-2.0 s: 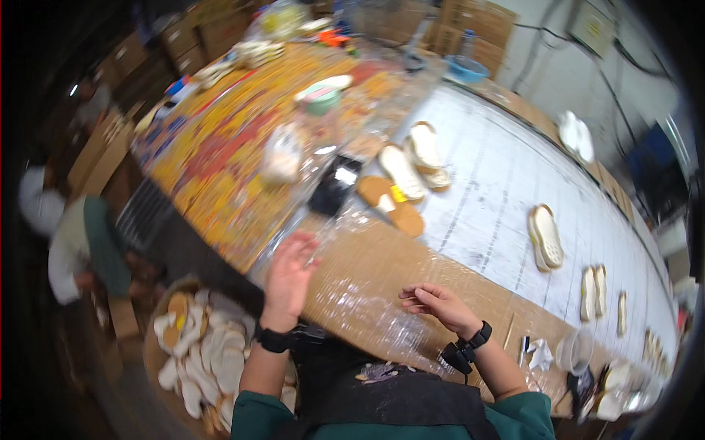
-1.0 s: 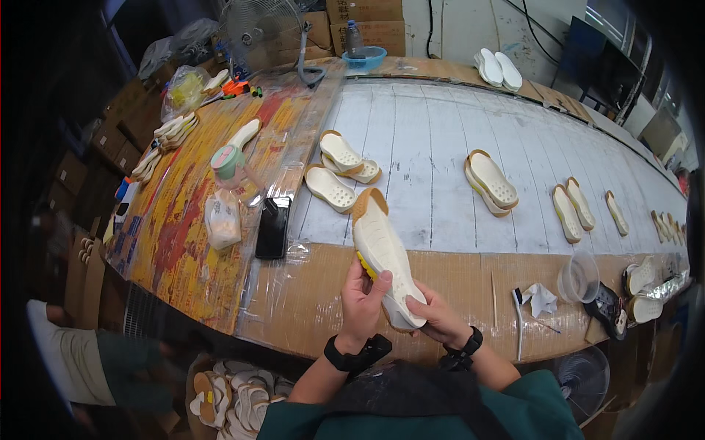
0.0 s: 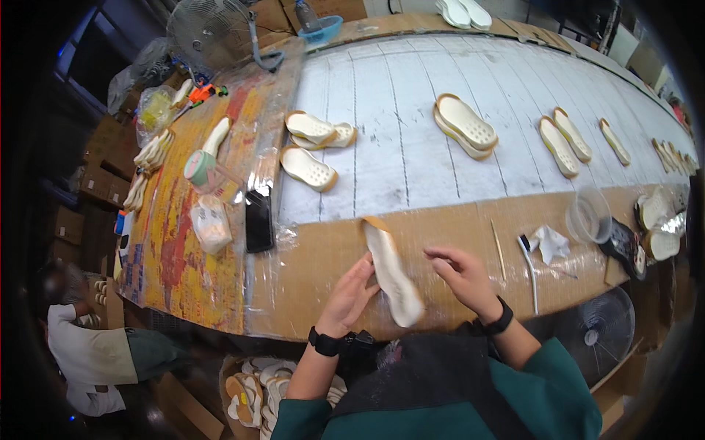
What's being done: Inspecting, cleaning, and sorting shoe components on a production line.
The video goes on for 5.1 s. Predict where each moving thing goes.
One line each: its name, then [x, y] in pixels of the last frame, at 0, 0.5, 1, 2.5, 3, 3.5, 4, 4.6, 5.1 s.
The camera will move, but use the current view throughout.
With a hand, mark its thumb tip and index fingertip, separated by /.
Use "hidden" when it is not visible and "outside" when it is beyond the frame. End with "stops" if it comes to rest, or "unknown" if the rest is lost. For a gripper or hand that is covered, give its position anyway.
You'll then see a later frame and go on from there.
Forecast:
white and tan shoe sole: [392, 273] [438, 217] stops
white and tan shoe sole: [308, 169] [308, 171] [413, 245] [444, 287] stops
white and tan shoe sole: [311, 126] [311, 126] [311, 126] [312, 128] [318, 134] [428, 187] [467, 199] [454, 224] [469, 267]
white and tan shoe sole: [334, 136] [334, 136] [334, 136] [334, 136] [334, 136] [334, 136] [332, 132] [412, 243] [423, 274]
left hand: [361, 262]/[369, 252] [331, 192]/[325, 183] [409, 273]/[383, 233] [324, 134]/[318, 143] [314, 157]/[318, 153] [395, 206]/[397, 190] [308, 143]/[307, 141] [389, 197]/[398, 174] [426, 284]/[389, 224]
right hand: [434, 267]/[427, 252] [427, 260]/[420, 252] [437, 273]/[422, 253] [459, 275]/[457, 261] [463, 269]/[459, 254] [445, 215]/[437, 195] [482, 223]/[476, 204] [460, 240]/[435, 230] [468, 262]/[438, 253]

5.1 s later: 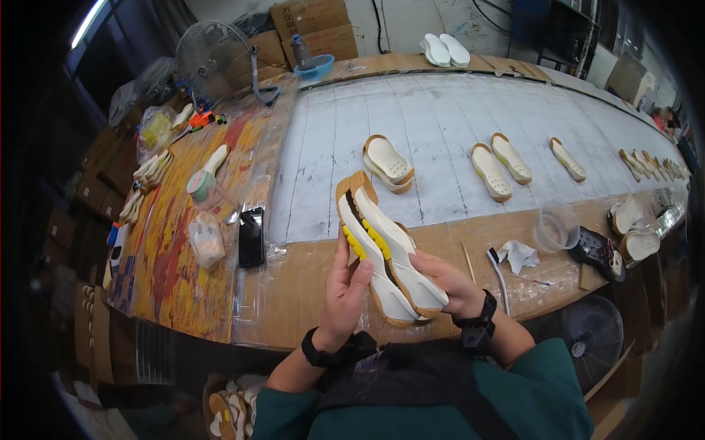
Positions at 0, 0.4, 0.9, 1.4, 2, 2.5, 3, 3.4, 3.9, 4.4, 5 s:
white and tan shoe sole: [396, 233] [396, 233] [396, 233] [396, 233] [392, 254] [388, 274] [352, 287] [252, 372] hidden hidden hidden
white and tan shoe sole: [408, 297] [408, 297] [408, 297] [408, 297] [408, 297] [368, 291] [348, 304] [268, 377] hidden hidden hidden
white and tan shoe sole: [399, 247] [352, 243] [338, 253] [363, 287] [388, 271] [342, 282] [309, 319] [251, 407] hidden hidden hidden
white and tan shoe sole: [372, 262] [391, 255] [368, 240] [389, 263] [415, 259] [360, 285] [322, 316] [251, 401] hidden hidden hidden
stacked pair of white and tan shoe soles: [388, 163] [388, 163] [388, 163] [388, 163] [388, 163] [388, 163] [388, 163] [388, 163] [388, 163] [338, 171] [312, 258]
left hand: [370, 262]/[346, 224] [363, 249]/[371, 236] [324, 263]/[351, 241] [364, 287]/[382, 267] [381, 278]/[377, 263] [340, 292]/[358, 279] [319, 321]/[323, 299] [255, 415]/[249, 400] [241, 397]/[245, 392] [341, 286]/[344, 278] [318, 270]/[316, 253]
right hand: [408, 254]/[387, 251] [391, 285]/[396, 226] [395, 310]/[397, 248] [401, 300]/[403, 253] [431, 272]/[425, 254] [416, 272]/[398, 260] [374, 310]/[356, 287] [359, 319]/[347, 317] [362, 286]/[354, 287] [350, 183]/[363, 169] [371, 275]/[358, 257]

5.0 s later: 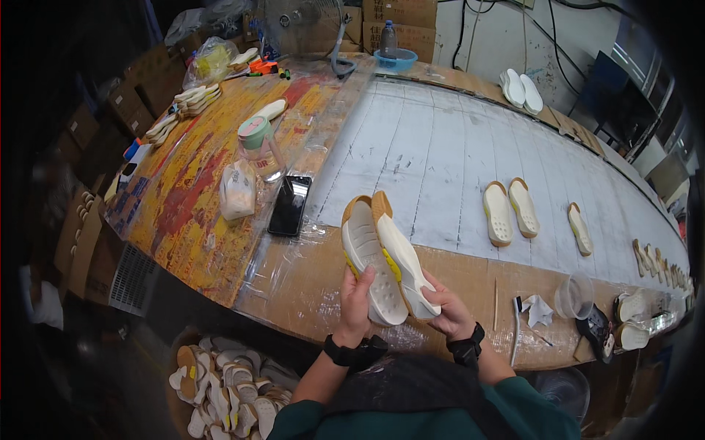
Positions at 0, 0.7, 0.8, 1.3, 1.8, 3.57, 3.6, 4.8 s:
stacked pair of white and tan shoe soles: [386, 260] [376, 268] [374, 273] [374, 299] [397, 309] [411, 301] [410, 301] [429, 295]
white and tan shoe sole: [497, 213] [497, 213] [497, 213] [497, 213] [497, 213] [497, 213] [497, 213] [387, 281]
left hand: [373, 269]/[371, 250] [372, 275]/[388, 265] [353, 282]/[379, 270] [364, 298]/[403, 286] [402, 339]/[399, 299] [388, 307]/[389, 284] [388, 305]/[381, 284] [410, 291]/[377, 266]
right hand: [421, 290]/[408, 267] [403, 326]/[422, 271] [406, 331]/[424, 276] [423, 348]/[428, 292] [427, 320]/[436, 284] [430, 340]/[432, 298] [428, 338]/[427, 298] [435, 331]/[443, 297]

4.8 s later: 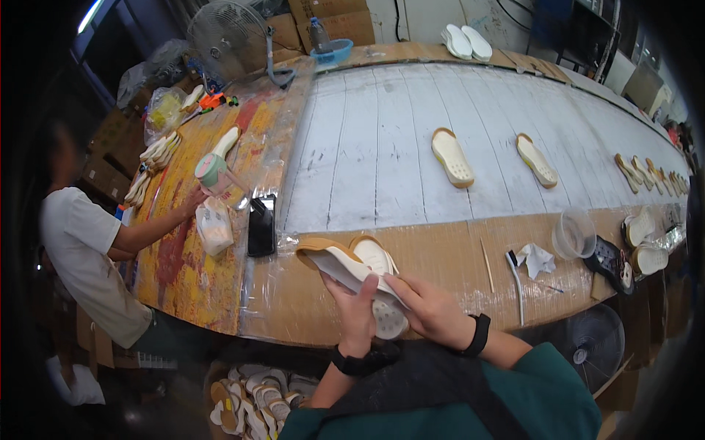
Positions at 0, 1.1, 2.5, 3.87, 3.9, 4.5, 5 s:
stacked pair of white and tan shoe soles: [380, 275] [381, 313] [371, 252] stops
white and tan shoe sole: [350, 269] [381, 279] [374, 249] stops
white and tan shoe sole: [452, 157] [452, 157] [454, 301] [407, 267] [413, 265] [420, 273] [420, 273]
white and tan shoe sole: [536, 159] [536, 159] [536, 159] [536, 159] [536, 159] [485, 150] [469, 245]
left hand: [366, 275]/[334, 258] [358, 294]/[366, 280] [405, 261]/[431, 246] [393, 288]/[387, 265] [399, 293]/[395, 272] [384, 291]/[384, 278] [385, 271]/[378, 240]
right hand: [401, 309]/[392, 275] [405, 296]/[401, 273] [460, 294]/[437, 361] [429, 262]/[424, 251] [431, 251]/[427, 242] [486, 166]/[485, 167] [453, 267]/[453, 232]

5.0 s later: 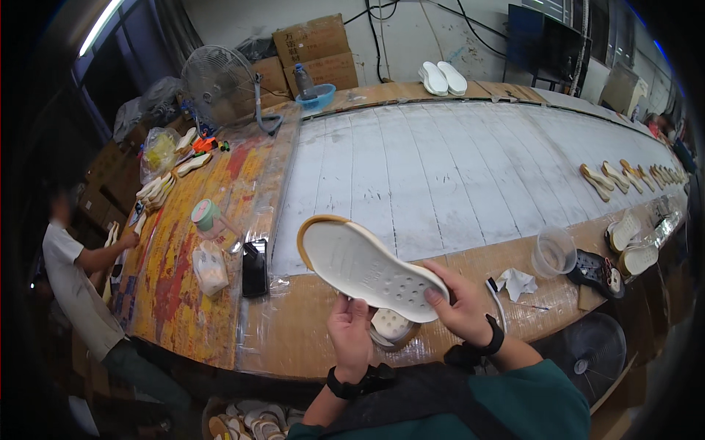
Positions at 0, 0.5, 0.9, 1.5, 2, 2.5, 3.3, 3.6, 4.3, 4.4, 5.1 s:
stacked pair of white and tan shoe soles: [391, 342] [391, 342] [391, 342] [391, 342] [391, 342] [391, 342] [385, 338] [373, 314] [382, 320] [376, 323] [380, 326]
white and tan shoe sole: [352, 286] [352, 286] [352, 286] [352, 286] [352, 286] [352, 286] [379, 325] [355, 325] [366, 339] [363, 342] [363, 347]
white and tan shoe sole: [392, 323] [392, 323] [392, 323] [392, 323] [392, 323] [392, 323] [377, 314] [334, 331] [350, 357] [346, 359] [344, 360]
white and tan shoe sole: [372, 269] [346, 321] [320, 325] [395, 317] [407, 319] [394, 250] [371, 300] [311, 335] [322, 366] stops
left hand: [363, 304]/[358, 278] [315, 314]/[355, 277] [326, 356]/[320, 273] [334, 388]/[341, 320] [373, 374]/[355, 322] [277, 334]/[284, 290] [330, 304]/[357, 301] [304, 326]/[332, 311] unknown
right hand: [427, 297]/[425, 266] [384, 373]/[379, 344] [381, 378]/[371, 343] [439, 317]/[433, 311] [433, 315]/[449, 296] [440, 279]/[438, 251] [388, 300]/[376, 296] [371, 311]/[365, 298] [400, 338]/[379, 312] [400, 341]/[380, 314] [413, 351]/[386, 317]

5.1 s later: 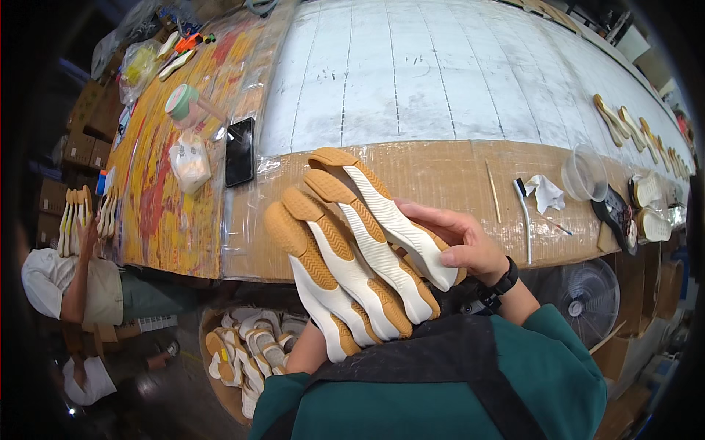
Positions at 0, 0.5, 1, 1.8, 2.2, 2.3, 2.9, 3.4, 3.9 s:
stacked pair of white and tan shoe soles: [394, 218] [391, 234] [390, 224] [416, 212] [416, 208] [415, 209] [418, 171] [445, 158] [310, 216]
white and tan shoe sole: [374, 246] [371, 257] [372, 241] [403, 224] [401, 226] [400, 227] [381, 192] [428, 172] [299, 233]
white and tan shoe sole: [349, 267] [346, 272] [353, 263] [397, 240] [391, 244] [390, 246] [362, 221] [409, 190] [274, 265]
white and tan shoe sole: [316, 284] [313, 286] [317, 280] [383, 261] [372, 266] [370, 267] [347, 256] [398, 209] [280, 277]
right hand: [442, 257]/[405, 206] [446, 296]/[411, 235] [411, 304]/[407, 214] [437, 217]/[420, 200] [434, 237]/[422, 211] [429, 235]/[416, 213] [415, 233]/[409, 190] [423, 229]/[421, 193] [323, 283]/[310, 242]

